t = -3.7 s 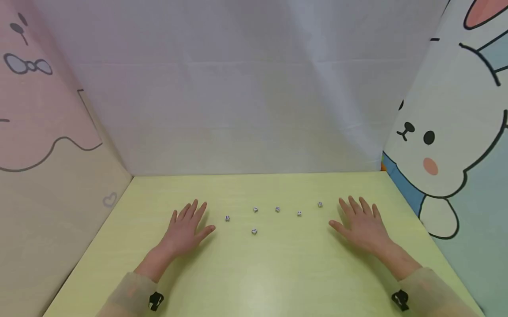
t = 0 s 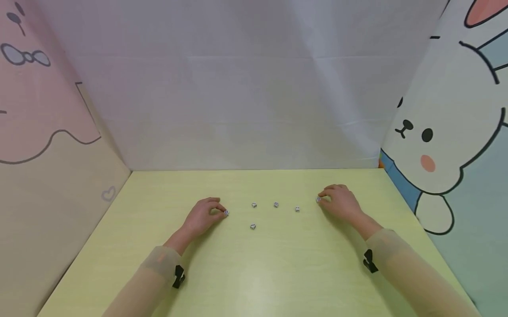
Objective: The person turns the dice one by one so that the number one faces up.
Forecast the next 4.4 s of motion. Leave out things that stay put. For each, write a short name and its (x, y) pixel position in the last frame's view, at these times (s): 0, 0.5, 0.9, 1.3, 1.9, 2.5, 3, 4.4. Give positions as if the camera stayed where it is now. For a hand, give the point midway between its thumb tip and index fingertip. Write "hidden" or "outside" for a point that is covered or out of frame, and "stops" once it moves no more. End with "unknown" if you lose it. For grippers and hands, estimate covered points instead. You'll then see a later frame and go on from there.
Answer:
right hand: (318, 199) (317, 199) (318, 200) (318, 202) (320, 208) (319, 209) (318, 210) (315, 207)

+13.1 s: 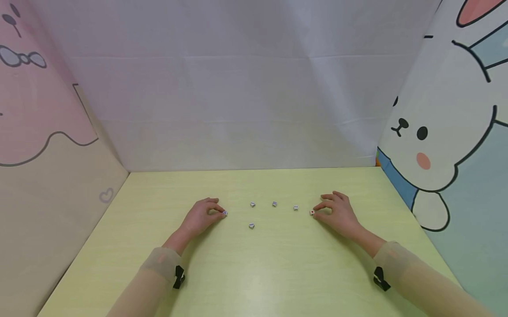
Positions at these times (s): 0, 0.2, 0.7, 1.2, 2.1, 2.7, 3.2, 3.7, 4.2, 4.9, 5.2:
small white die: (312, 212) (312, 212) (313, 211) (312, 205) (298, 197) (295, 195) stops
right hand: (313, 213) (313, 214) (313, 213) (313, 207) (299, 198) (296, 197) (295, 197) (302, 197) (309, 203) (301, 207) (297, 208)

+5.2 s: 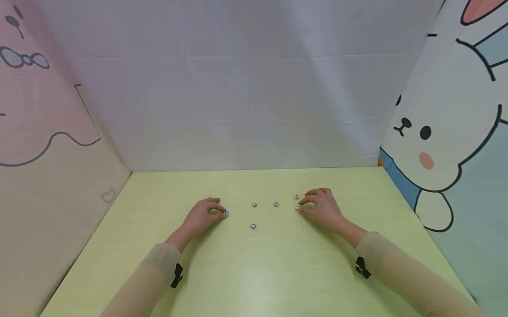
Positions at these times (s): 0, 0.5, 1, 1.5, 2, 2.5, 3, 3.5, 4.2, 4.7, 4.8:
small white die: (297, 208) (297, 208) (297, 208) (297, 208) (306, 213) (307, 221) (307, 221) (307, 221) (305, 211) (306, 205) (306, 206)
right hand: (299, 208) (298, 208) (298, 208) (298, 209) (307, 214) (308, 222) (307, 223) (307, 222) (306, 213) (307, 206) (307, 207)

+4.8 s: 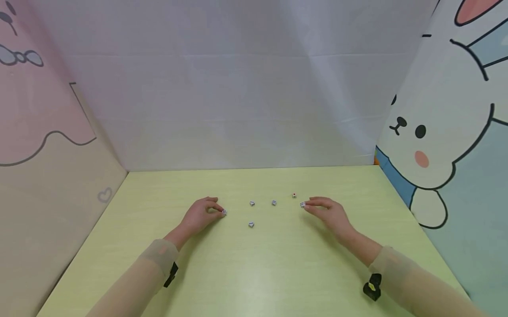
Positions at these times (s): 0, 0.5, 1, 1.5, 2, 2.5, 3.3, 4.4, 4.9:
small white die: (303, 204) (301, 216) stops
right hand: (304, 206) (303, 218) (303, 222) (304, 222) (305, 223) (307, 218) (306, 219) stops

